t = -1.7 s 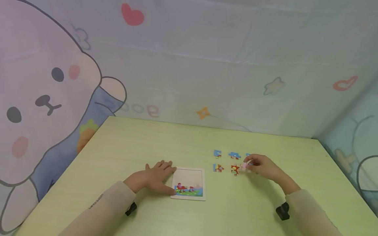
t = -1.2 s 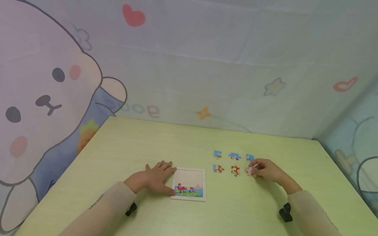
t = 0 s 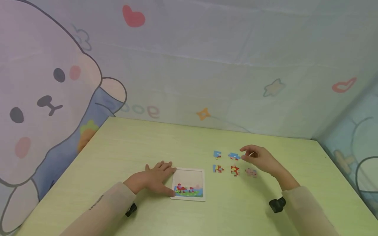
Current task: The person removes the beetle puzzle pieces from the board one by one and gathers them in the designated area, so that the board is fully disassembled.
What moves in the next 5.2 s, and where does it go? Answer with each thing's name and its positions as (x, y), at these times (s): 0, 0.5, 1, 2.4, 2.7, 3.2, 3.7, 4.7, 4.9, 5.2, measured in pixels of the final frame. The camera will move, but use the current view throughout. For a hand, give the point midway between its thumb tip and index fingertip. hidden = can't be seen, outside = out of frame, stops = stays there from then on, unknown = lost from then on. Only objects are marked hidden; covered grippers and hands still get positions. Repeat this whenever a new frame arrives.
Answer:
red, blue and green corner puzzle piece: (180, 190) (180, 190) (180, 190) (178, 190) (178, 190) (178, 190) (179, 190) (182, 189) (186, 186) (195, 184)
right hand: (236, 152) (211, 157) (190, 171) (178, 186) (178, 185) (179, 186) (179, 186) (182, 180) (186, 178) (194, 176)

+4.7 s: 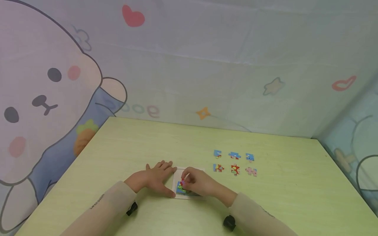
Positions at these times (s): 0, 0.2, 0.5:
red, blue and green corner puzzle piece: (182, 187) (186, 185) (195, 183)
right hand: (182, 179) (187, 177) (194, 175)

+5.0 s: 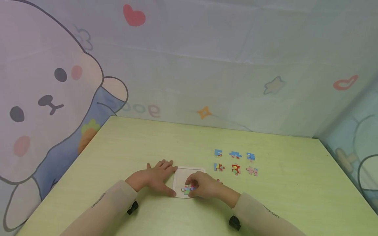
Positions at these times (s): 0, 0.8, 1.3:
green and blue edge puzzle piece with beetle legs: (188, 190) (188, 189) (197, 187)
right hand: (187, 187) (187, 181) (195, 178)

